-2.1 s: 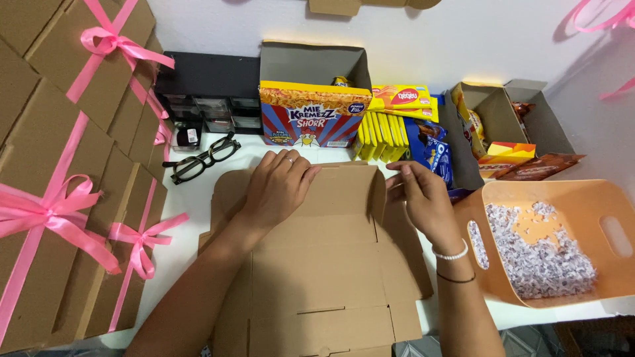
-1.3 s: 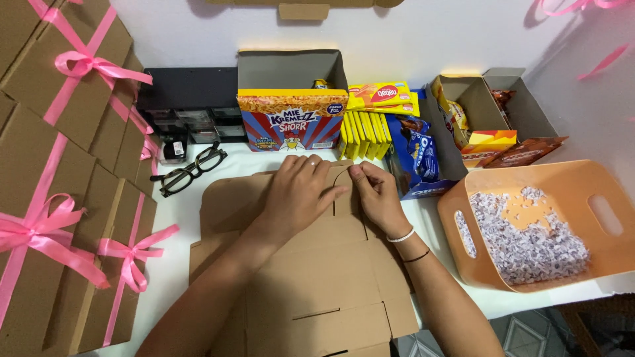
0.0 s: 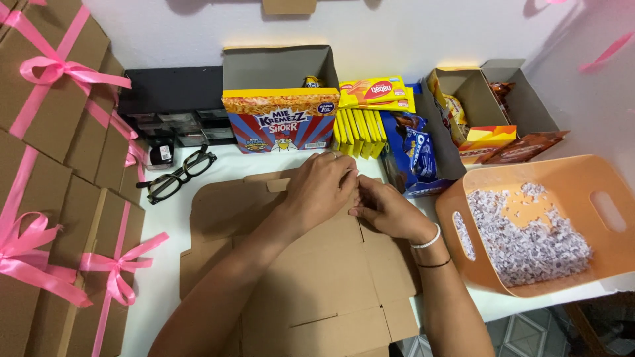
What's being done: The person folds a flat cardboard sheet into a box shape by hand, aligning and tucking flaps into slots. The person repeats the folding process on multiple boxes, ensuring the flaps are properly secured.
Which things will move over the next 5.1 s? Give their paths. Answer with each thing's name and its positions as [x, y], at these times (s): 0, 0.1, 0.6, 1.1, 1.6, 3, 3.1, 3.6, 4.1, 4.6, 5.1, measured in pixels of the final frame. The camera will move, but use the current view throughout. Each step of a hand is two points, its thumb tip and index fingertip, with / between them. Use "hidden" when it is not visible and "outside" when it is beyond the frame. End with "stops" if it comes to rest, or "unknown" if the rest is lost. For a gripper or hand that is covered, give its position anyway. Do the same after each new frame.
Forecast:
left hand: [353, 172]/[351, 173] [353, 171]/[352, 171] [357, 174]/[356, 174] [353, 170]/[355, 173] [314, 136]/[316, 126] [249, 212]/[243, 215] [245, 211]/[243, 213] [246, 209]/[240, 214] [250, 218]/[247, 215] [257, 225]/[253, 221] [261, 220]/[242, 225]
right hand: [353, 212]/[352, 202] [354, 212]/[350, 205] [350, 202]/[353, 202] [354, 191]/[354, 191] [369, 179]/[367, 177] [235, 199]/[233, 195] [233, 199]/[233, 193] [235, 193]/[237, 197] [234, 201]/[235, 199] [233, 206]/[234, 206] [232, 210]/[236, 210]

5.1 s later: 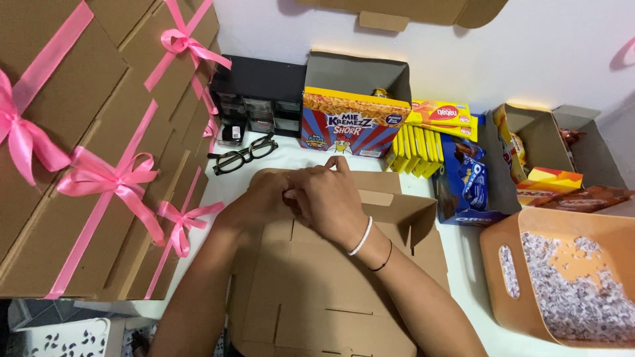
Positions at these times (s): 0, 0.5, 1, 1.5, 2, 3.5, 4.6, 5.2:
left hand: [313, 210]/[295, 210] [307, 202]/[293, 205] [300, 204]/[295, 204] [303, 204]/[301, 205] [302, 200]/[299, 202] [309, 203]/[305, 196] [306, 204]/[302, 196] [336, 220]/[317, 202]
right hand: [293, 194]/[295, 195] [297, 198]/[299, 197] [296, 197]/[298, 192] [292, 193]/[299, 191] [294, 189]/[297, 186] [365, 184]/[382, 199] [408, 205]/[410, 212] [469, 176]/[425, 200]

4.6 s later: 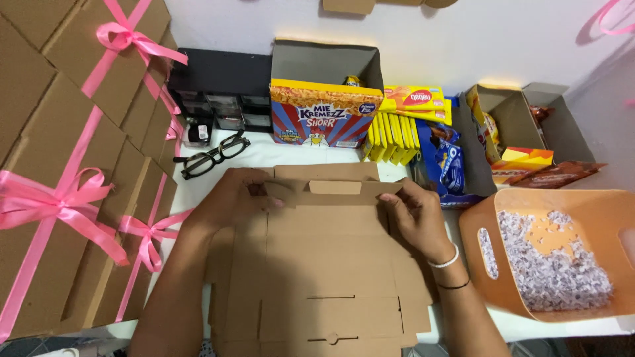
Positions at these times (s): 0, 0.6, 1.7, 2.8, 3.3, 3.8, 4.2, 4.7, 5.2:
flat brown cardboard box blank: [329, 260] [341, 265] [339, 266] [340, 267] [336, 263] [335, 269] stops
left hand: [283, 204]/[278, 196] [315, 219]/[294, 201] [278, 149]/[281, 184] [303, 169]/[298, 173] [291, 202]/[288, 196] [310, 259]/[289, 227] [305, 265]/[288, 233] [320, 255]/[288, 232] [318, 248]/[304, 212]
right hand: [386, 197]/[389, 203] [444, 163]/[403, 189] [435, 160]/[400, 172] [380, 213]/[380, 176] [389, 205]/[388, 203] [369, 267]/[372, 215] [358, 261]/[354, 222] [346, 271]/[357, 234] [335, 234]/[343, 214]

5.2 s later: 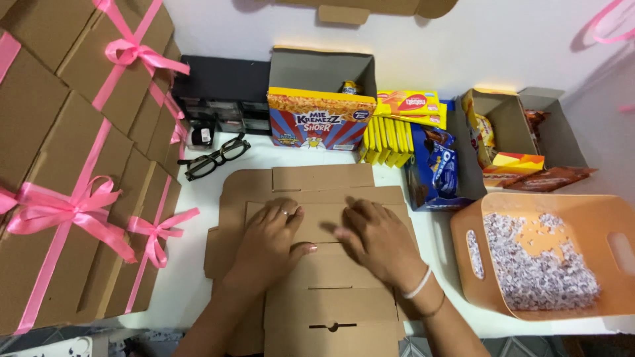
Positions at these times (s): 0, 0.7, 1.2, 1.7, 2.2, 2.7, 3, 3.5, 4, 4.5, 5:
left hand: [314, 246]/[301, 212] [317, 244]/[299, 210] [315, 247]/[287, 206] [315, 250]/[281, 209] [320, 250]/[279, 208] [316, 251]/[278, 202] [315, 249]/[282, 207] [315, 249]/[302, 199] [313, 248]/[303, 206] [317, 267]/[306, 212] [332, 275]/[321, 213]
right hand: [329, 234]/[338, 215] [322, 175]/[332, 180] [302, 171]/[316, 178] [281, 195]/[287, 190] [288, 217]/[287, 202] [291, 217]/[283, 205] [291, 217]/[291, 211] [320, 224]/[319, 209] [342, 221]/[349, 202] [373, 220]/[361, 215] [389, 220]/[365, 211]

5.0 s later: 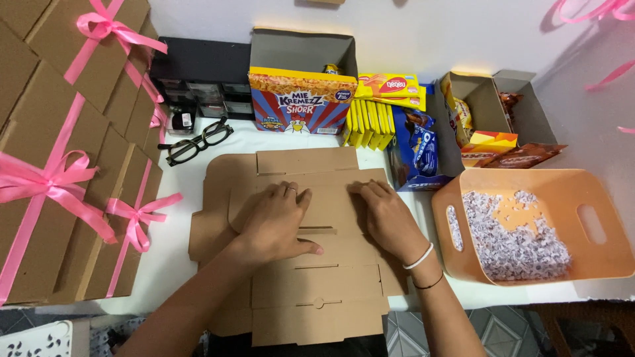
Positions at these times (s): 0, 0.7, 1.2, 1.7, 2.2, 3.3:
flat brown cardboard box blank: [316, 246] [315, 239] [310, 230] [306, 239] stops
left hand: [318, 253]/[306, 194] [304, 173]/[302, 166] [310, 158]/[294, 154] [298, 197]/[291, 181] [299, 200]/[290, 166] [286, 183]/[282, 177]
right hand: [373, 199]/[349, 192] [334, 237]/[331, 223] [327, 245]/[332, 219] [320, 247]/[333, 238] [330, 246]/[334, 227] [294, 194]/[298, 191]

